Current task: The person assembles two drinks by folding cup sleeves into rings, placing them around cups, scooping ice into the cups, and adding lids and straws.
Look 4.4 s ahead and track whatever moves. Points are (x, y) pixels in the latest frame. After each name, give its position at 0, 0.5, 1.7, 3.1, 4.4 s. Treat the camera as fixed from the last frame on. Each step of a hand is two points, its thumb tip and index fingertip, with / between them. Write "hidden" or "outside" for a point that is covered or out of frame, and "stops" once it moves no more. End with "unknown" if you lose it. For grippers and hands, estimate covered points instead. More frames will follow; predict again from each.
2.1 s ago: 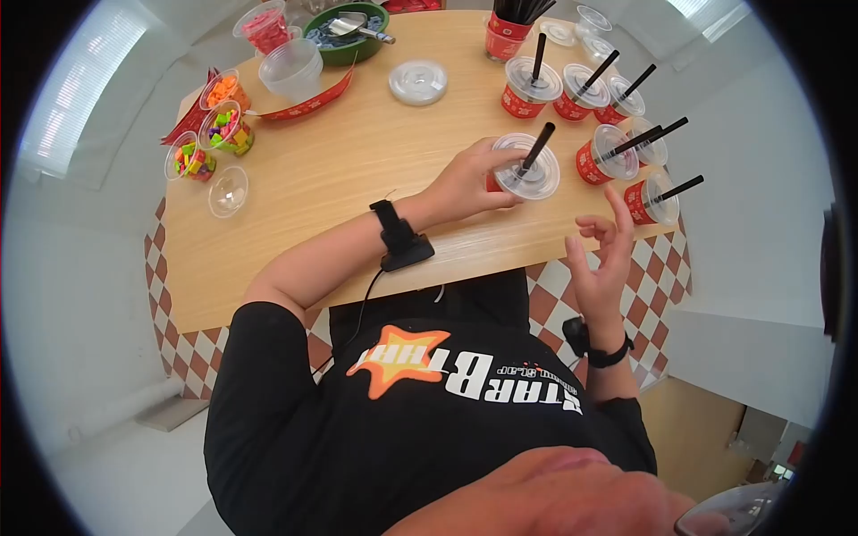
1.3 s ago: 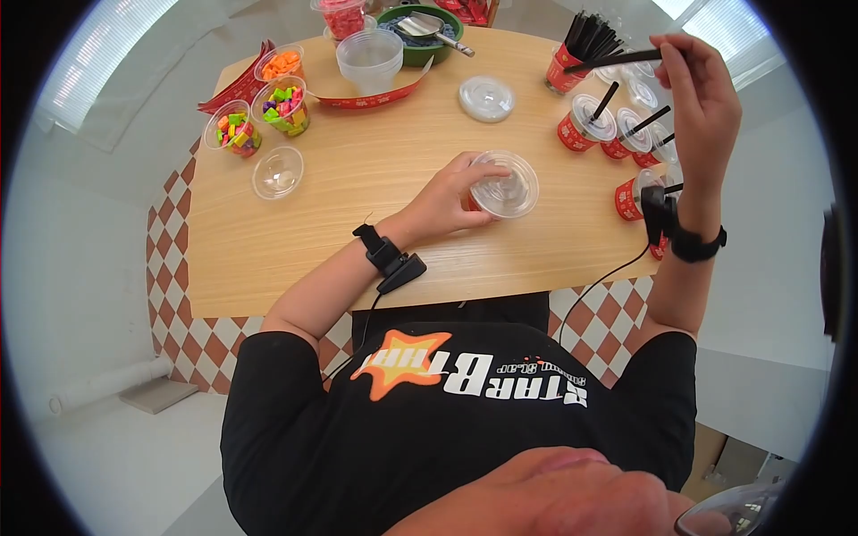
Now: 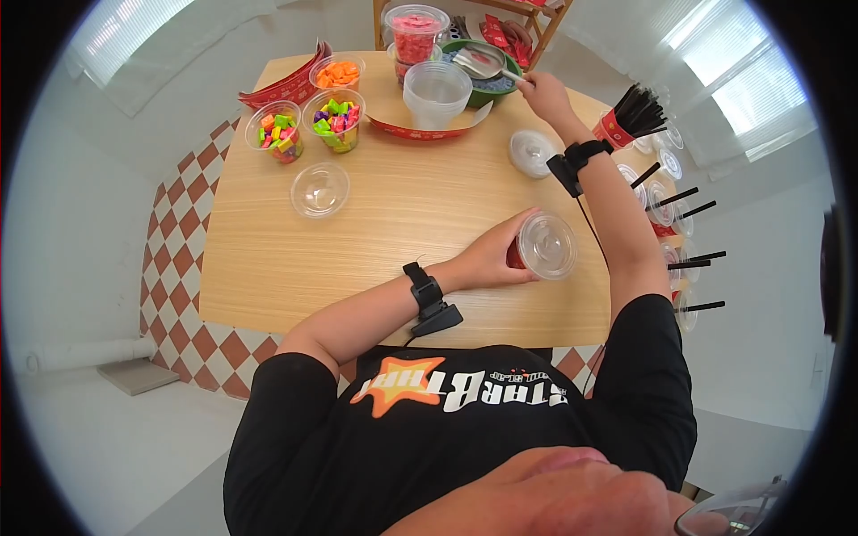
clear plastic lid: (547, 247) (548, 247) (533, 210) (554, 149) hidden
clear plastic cup: (539, 249) (539, 249) (527, 218) (526, 215) (512, 58)
red paper cup sleeve: (515, 255) (515, 257) (512, 237) (510, 231) (509, 214)
left hand: (533, 277)/(539, 209) (538, 281)/(541, 212) (535, 252)/(526, 192) (535, 244)/(510, 192) (531, 227)/(497, 177)
right hand: (513, 82)/(520, 82) (535, 74)/(537, 66) (549, 151)/(549, 122) (583, 152)/(577, 143) (509, 80)/(503, 32)

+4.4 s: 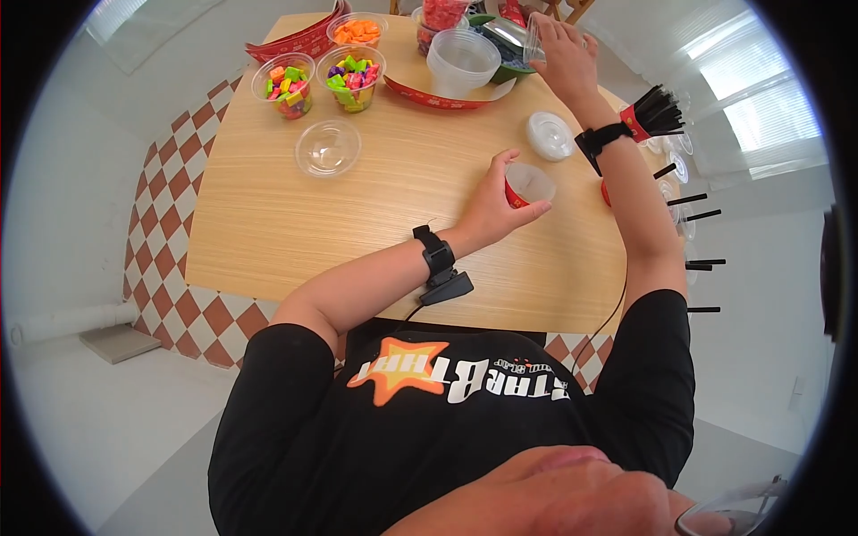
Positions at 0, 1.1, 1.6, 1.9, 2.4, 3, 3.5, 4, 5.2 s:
clear plastic cup: (542, 39) (463, 55) hidden hidden hidden hidden hidden hidden hidden
red paper cup sleeve: (524, 192) (526, 185) (528, 177) (546, 178) (546, 199) (548, 192) (541, 191) (544, 185) (478, 132)
left hand: (546, 207)/(514, 153) (545, 206)/(513, 151) (547, 213)/(522, 139) (550, 210)/(551, 155) (536, 223)/(558, 178) (543, 226)/(555, 169) (494, 139)/(507, 128) (487, 122)/(472, 136) (479, 139)/(464, 95)
right hand: (535, 60)/(537, 13) (460, 57)/(482, 24) (549, 167)/(533, 160) (563, 203)/(567, 159) (561, 238)/(575, 185) (563, 240)/(585, 177) (597, 210)/(600, 166) (609, 198)/(613, 173) (527, 119)/(508, 123)

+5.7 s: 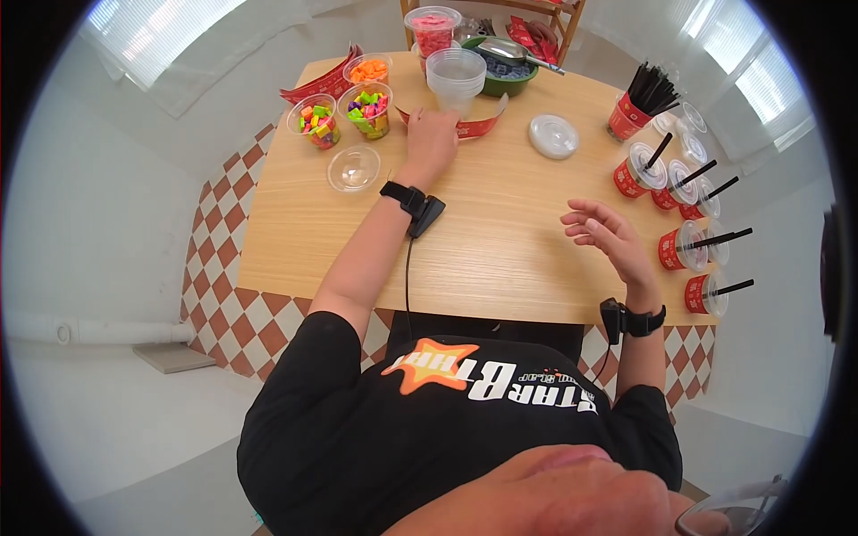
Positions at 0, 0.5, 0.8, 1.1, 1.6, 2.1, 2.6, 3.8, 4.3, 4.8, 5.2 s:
black straw: (711, 241) (715, 242) (706, 242) (650, 226) (608, 190) (678, 84) hidden hidden hidden hidden hidden
clear plastic lid: (692, 247) (697, 244) (687, 243) (624, 233) (571, 222) (571, 212) (570, 199) (553, 134) stops
clear plastic cup: (680, 248) (686, 247) (678, 246) (613, 237) (561, 224) (559, 213) (556, 202) (536, 164) (539, 73) (528, 35) (470, 35)
red paper cup sleeve: (669, 251) (674, 248) (667, 248) (600, 242) (543, 227) (543, 220) (541, 212) (527, 186) (531, 179) stops
left hand: (455, 133)/(457, 124) (496, 140)/(493, 119) (558, 228)/(562, 216) (564, 252)/(575, 210) (562, 253)/(574, 202) (563, 243)/(568, 192) (563, 231)/(561, 182) (552, 192)/(521, 145) stops
right hand: (587, 221)/(569, 208) (689, 251)/(714, 239) (677, 257)/(697, 248) (621, 262)/(640, 238) (624, 188)/(621, 179) (683, 78)/(699, 65) (597, 124)/(600, 121) (554, 177)/(549, 142) (533, 87)/(551, 48) (521, 56)/(515, 16) (452, 53)/(486, 21)

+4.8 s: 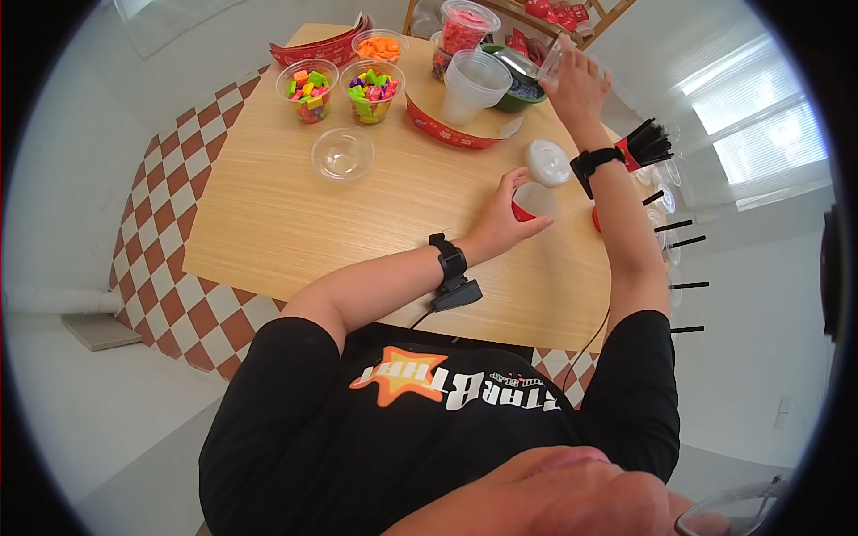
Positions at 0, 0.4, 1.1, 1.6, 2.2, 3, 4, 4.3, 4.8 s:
clear plastic cup: (563, 64) (514, 48) (474, 77) stops
red paper cup sleeve: (530, 205) (531, 204) (527, 201) (548, 227) (556, 259) (531, 219) (476, 146) (478, 138) (454, 137)
left hand: (552, 223)/(524, 169) (552, 222)/(525, 170) (548, 221)/(524, 168) (566, 256)/(576, 209) (549, 256)/(565, 205) (490, 232)/(489, 221) (471, 145)/(474, 132) (472, 145)/(470, 134) (559, 249)/(565, 220)
right hand: (546, 81)/(558, 44) (493, 60)/(531, 38) (518, 93)/(520, 73) (586, 219)/(566, 205) (622, 266)/(611, 235) (564, 240)/(563, 219) (535, 280)/(539, 254) (537, 281)/(538, 258) (620, 233)/(646, 221)

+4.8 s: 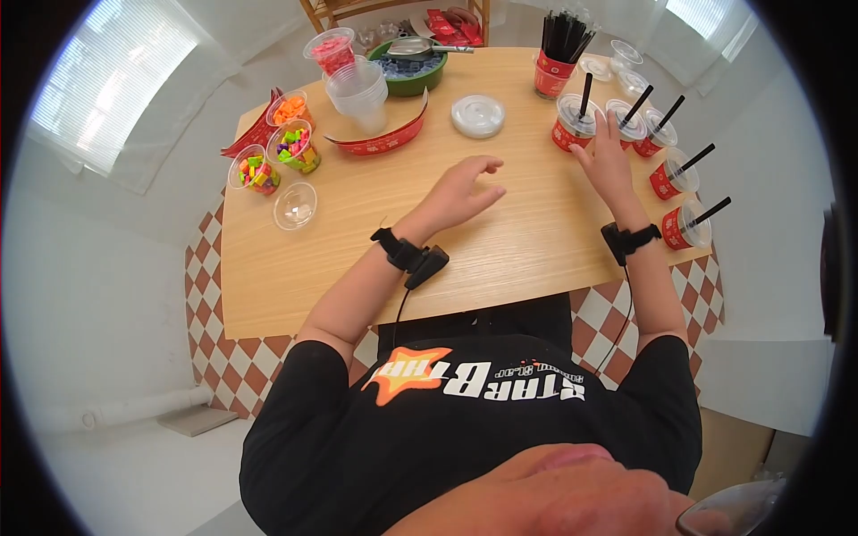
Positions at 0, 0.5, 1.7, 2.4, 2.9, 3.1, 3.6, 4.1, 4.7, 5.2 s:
black straw: (585, 96) (519, 148) (563, 26) hidden hidden hidden hidden hidden hidden hidden
clear plastic lid: (579, 115) (516, 163) (515, 162) (514, 158) (476, 115) stops
clear plastic cup: (574, 127) (509, 175) (504, 172) (501, 169) (503, 158) (502, 155) (492, 122) (430, 38) (360, 28) (353, 87)
red paper cup sleeve: (567, 137) (503, 189) (497, 189) (495, 186) (497, 179) (497, 178) (494, 166) stops
left hand: (501, 192)/(497, 161) (519, 198)/(501, 144) (514, 196)/(496, 147) (513, 191)/(492, 146) (510, 187)/(491, 148) (509, 184)/(489, 145) (496, 166)/(466, 133) (497, 167)/(463, 132) (499, 167)/(466, 133) (500, 169)/(470, 134)
right hand: (578, 141)/(599, 114) (525, 193)/(532, 153) (561, 33)/(564, 18) (497, 124)/(509, 128) (481, 114)/(481, 106) (488, 119)/(486, 113) (484, 128)/(489, 96) (433, 60)/(404, 23) (351, 58)/(377, 15) (347, 94)/(360, 50)

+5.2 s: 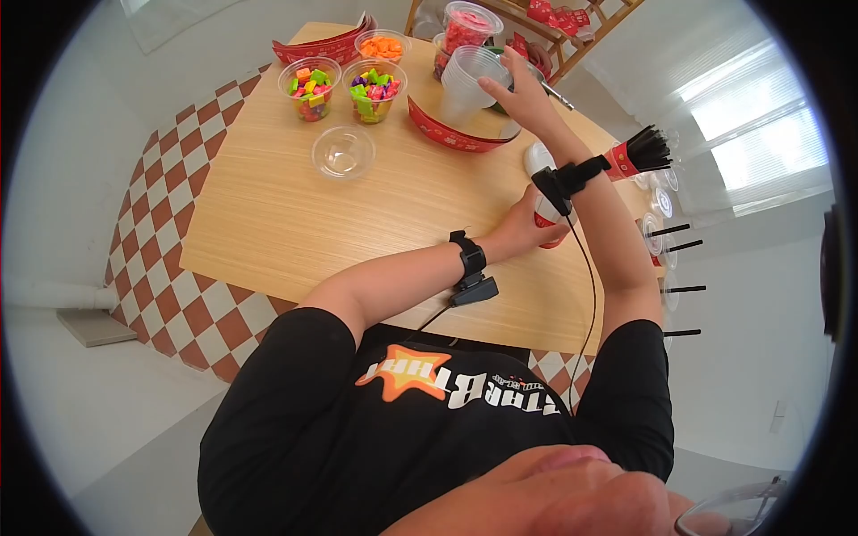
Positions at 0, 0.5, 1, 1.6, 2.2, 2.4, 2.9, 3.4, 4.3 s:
red paper cup sleeve: (548, 224) (562, 211) (591, 272) (585, 283) (558, 284) (555, 275) (544, 264) (499, 179) (490, 169)
left hand: (566, 232)/(549, 185) (571, 238)/(553, 165) (574, 288)/(601, 240) (560, 305)/(591, 249) (521, 214)/(527, 202) (518, 207)/(517, 198) (487, 252)/(478, 241) (453, 165)/(465, 166) (476, 181)/(492, 127)
right hand: (477, 81)/(505, 48) (579, 199)/(569, 184) (585, 293)/(614, 248) (573, 310)/(615, 263) (594, 302)/(624, 252) (592, 293)/(614, 250) (583, 266)/(576, 248) (538, 270)/(545, 245) (535, 271)/(540, 246)

